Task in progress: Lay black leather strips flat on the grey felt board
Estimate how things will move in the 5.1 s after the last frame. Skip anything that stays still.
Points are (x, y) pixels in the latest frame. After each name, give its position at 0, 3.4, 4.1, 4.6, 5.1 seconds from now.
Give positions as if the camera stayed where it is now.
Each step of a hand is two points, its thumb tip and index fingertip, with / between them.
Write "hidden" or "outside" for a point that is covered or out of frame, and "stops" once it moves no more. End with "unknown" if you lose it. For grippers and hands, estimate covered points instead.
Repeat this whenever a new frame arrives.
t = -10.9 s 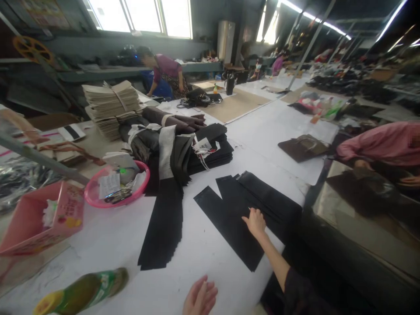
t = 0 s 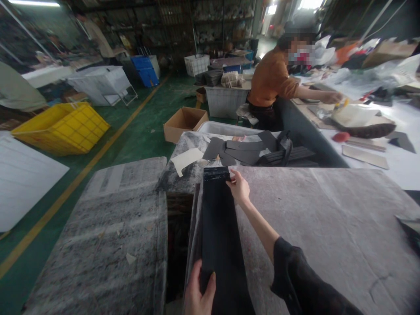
black leather strip: (222, 243) (233, 253) stops
black leather strip: hidden (404, 311) outside outside outside
black leather strip: hidden outside outside (387, 309) (376, 295)
right hand: (229, 182)/(231, 171) outside/(401, 276) (355, 295)/(340, 272) (337, 232)/(340, 231) (323, 217)/(316, 213)

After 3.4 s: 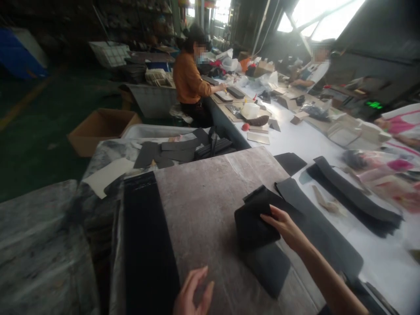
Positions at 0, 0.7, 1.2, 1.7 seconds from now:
black leather strip: (256, 227) (231, 272) (222, 301) (203, 291)
black leather strip: (289, 208) (271, 228) (256, 231) (251, 225)
right hand: (262, 214)/(258, 208) (239, 233)/(232, 222) (233, 196)/(238, 194) (226, 189)/(223, 188)

